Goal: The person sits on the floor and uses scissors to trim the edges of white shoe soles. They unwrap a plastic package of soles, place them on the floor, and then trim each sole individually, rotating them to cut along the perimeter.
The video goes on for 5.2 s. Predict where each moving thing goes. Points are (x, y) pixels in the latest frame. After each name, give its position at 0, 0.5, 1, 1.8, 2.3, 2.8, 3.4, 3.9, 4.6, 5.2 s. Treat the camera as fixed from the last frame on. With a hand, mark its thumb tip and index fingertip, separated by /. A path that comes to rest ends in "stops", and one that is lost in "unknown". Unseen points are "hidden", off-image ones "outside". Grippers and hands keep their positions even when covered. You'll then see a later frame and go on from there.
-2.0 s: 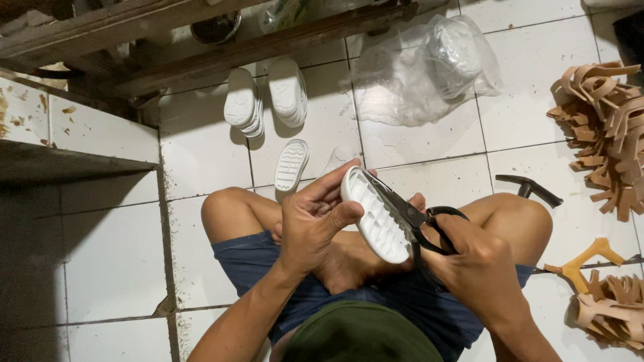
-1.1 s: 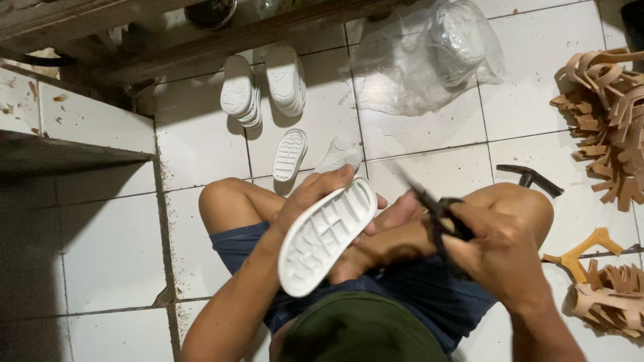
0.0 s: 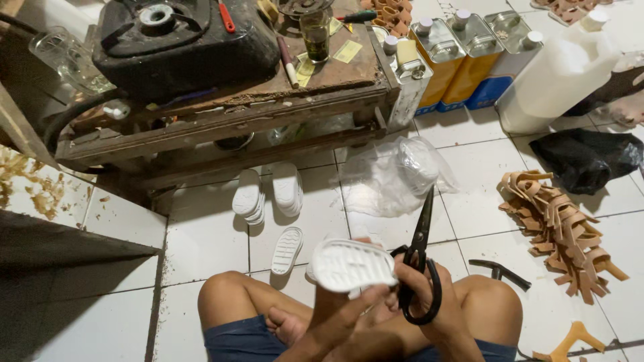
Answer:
black scissors: (418, 253) (410, 275) (415, 277) (419, 290) (417, 297) (421, 311) (404, 301) (414, 297) (456, 275) (387, 306)
white shoe sole: (353, 265) (310, 237) (316, 255) (329, 278) (331, 260) (327, 255) (365, 296) (370, 287) (419, 224) (419, 224)
white shoe sole: (287, 249) (287, 249) (287, 249) (287, 249) (287, 249) (287, 249) (287, 249) (287, 249) (290, 243) (294, 233)
left hand: (379, 288)/(362, 241) (351, 243)/(314, 195) (365, 257)/(318, 202) (325, 275)/(338, 231) (366, 302)/(353, 252) (354, 301)/(345, 247) (365, 335)/(387, 286) (369, 279)/(372, 270) (301, 266)/(288, 249) (266, 235)/(263, 209)
right hand: (401, 267)/(394, 268) (398, 308)/(409, 279) (398, 309)/(421, 274) (417, 313)/(428, 295) (416, 326)/(434, 313) (413, 342)/(435, 313) (416, 321)/(422, 298) (395, 317)/(393, 316) (441, 273)/(433, 275) (383, 324)/(382, 308)

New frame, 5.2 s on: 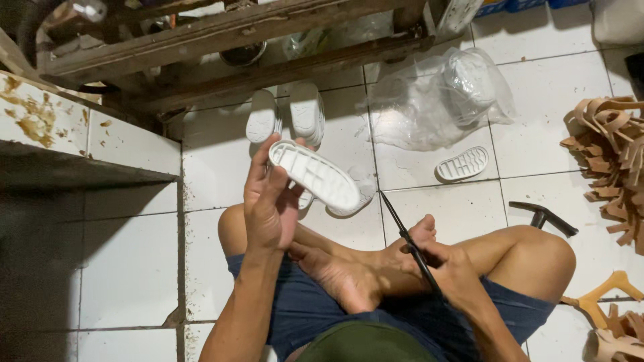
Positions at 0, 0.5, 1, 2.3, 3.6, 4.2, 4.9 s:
black scissors: (412, 246) (425, 250) (423, 244) (435, 259) (434, 267) (422, 261) (445, 239)
white shoe sole: (314, 175) (377, 218) (391, 250) (347, 282) (337, 242) (366, 236) (401, 250)
left hand: (282, 173)/(278, 141) (346, 206)/(346, 160) (365, 230)/(364, 189) (356, 216)/(381, 249) (383, 270)/(364, 213) (381, 292)/(384, 241) (375, 275)/(393, 201)
right hand: (405, 264)/(406, 248) (415, 276)/(432, 250) (424, 264)/(439, 254) (429, 281)/(463, 274) (428, 304)/(440, 277) (424, 287)/(443, 270) (425, 274)/(413, 274)

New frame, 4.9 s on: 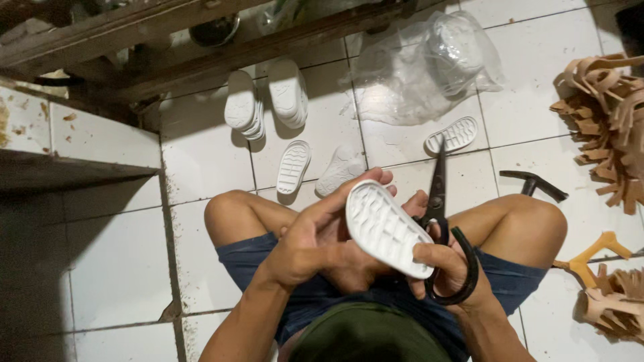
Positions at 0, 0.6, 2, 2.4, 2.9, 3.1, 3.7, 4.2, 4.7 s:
black scissors: (436, 213) (425, 237) (428, 236) (437, 225) (426, 240) (430, 240) (423, 240) (428, 246) (424, 234)
white shoe sole: (388, 228) (384, 232) (344, 269) (344, 253) (315, 201) (324, 212) (345, 221) (347, 211) (355, 225)
left hand: (363, 256)/(379, 178) (356, 227)/(356, 172) (345, 208)/(375, 243) (362, 211)/(390, 242) (353, 233)/(332, 167) (364, 252)/(335, 170) (366, 265)/(363, 206) (345, 210)/(365, 183) (339, 195)/(376, 234)
right hand: (417, 250)/(405, 251) (431, 263)/(445, 237) (433, 261)/(452, 241) (413, 257)/(410, 245) (413, 268)/(425, 236) (421, 272)/(444, 243) (427, 261)/(445, 248) (414, 259)/(427, 234) (438, 256)/(450, 230)

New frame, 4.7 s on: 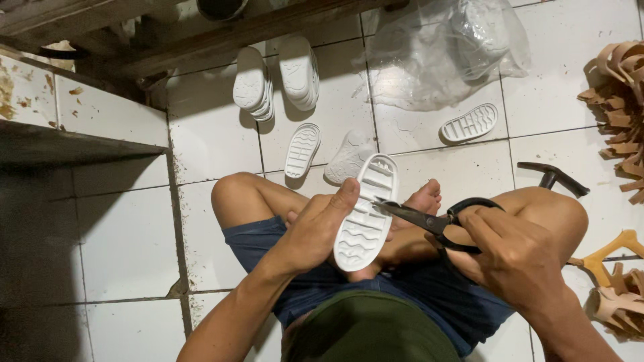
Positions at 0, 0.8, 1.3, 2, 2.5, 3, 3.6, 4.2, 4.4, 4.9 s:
black scissors: (436, 225) (471, 178) (421, 197) (412, 211) (426, 225) (417, 231) (407, 217) (412, 209) (419, 211) (435, 216)
white shoe sole: (365, 213) (466, 135) stops
white shoe sole: (349, 157) (349, 157) (343, 164) (364, 214) (362, 209) (359, 194) (361, 202) (357, 232) (353, 237) (322, 230)
left hand: (350, 181)/(386, 223) (367, 187)/(355, 159) (338, 170)/(337, 158) (346, 181)/(380, 202) (343, 181)/(356, 162) (324, 183)/(333, 143) (327, 190)/(343, 155) (333, 197)/(366, 198) (336, 194)/(372, 207) (356, 174)/(382, 219)
right hand: (448, 247)/(463, 222) (455, 177)/(443, 179) (409, 201)/(402, 203) (418, 230)/(430, 211) (417, 242)/(423, 230) (405, 256)/(426, 242) (409, 237)/(421, 217) (419, 230)/(438, 221) (427, 233)/(447, 217) (415, 235)/(423, 217)

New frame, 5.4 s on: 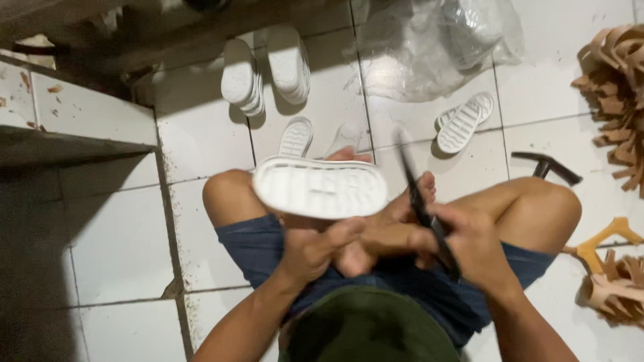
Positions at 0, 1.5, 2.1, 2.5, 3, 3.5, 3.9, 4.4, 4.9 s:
black scissors: (425, 213) (410, 208) (415, 211) (422, 209) (440, 209) (430, 201) (426, 229) (424, 224) (423, 225)
white shoe sole: (320, 188) (361, 199) (371, 226) (369, 249) (325, 254) (328, 196) (321, 233) (319, 225) (318, 215)
left hand: (367, 226)/(351, 150) (342, 203)/(331, 150) (342, 217)/(343, 167) (334, 214)/(355, 184) (353, 201)/(366, 209) (375, 221)/(357, 165) (373, 227)/(322, 158) (369, 233)/(336, 167) (365, 236)/(340, 174)
right hand: (410, 233)/(413, 217) (423, 228)/(435, 217) (431, 233)/(441, 209) (437, 229)/(446, 209) (419, 230)/(417, 209) (415, 227)/(409, 222) (412, 263)/(437, 231) (429, 251)/(440, 228) (431, 248)/(440, 224)

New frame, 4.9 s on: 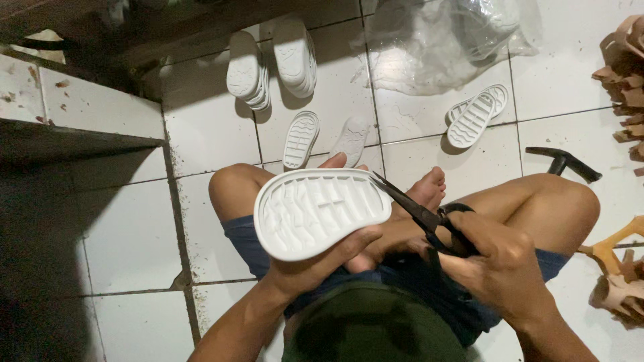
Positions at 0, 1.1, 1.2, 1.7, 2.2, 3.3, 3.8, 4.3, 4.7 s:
black scissors: (431, 222) (419, 223) (415, 221) (418, 218) (456, 171) (413, 212) (411, 207) (422, 211) (438, 208)
white shoe sole: (322, 212) (339, 195) (356, 205) (348, 198) (489, 139) stops
white shoe sole: (300, 139) (300, 139) (300, 139) (300, 139) (300, 133) (366, 199) (372, 227) (356, 258) (310, 235)
left hand: (370, 235)/(345, 170) (369, 245)/(357, 178) (371, 258)/(369, 188) (370, 215)/(378, 191) (314, 160)/(298, 137) (339, 188)/(336, 141) (341, 203)/(347, 163) (334, 197)/(368, 202) (344, 177)/(374, 213)
right hand: (438, 246)/(448, 222) (427, 248)/(442, 237) (424, 244)/(435, 226) (401, 236)/(402, 221) (441, 174)/(430, 178) (416, 233)/(425, 215) (422, 231)/(431, 207) (430, 232)/(449, 215) (423, 231)/(432, 220)

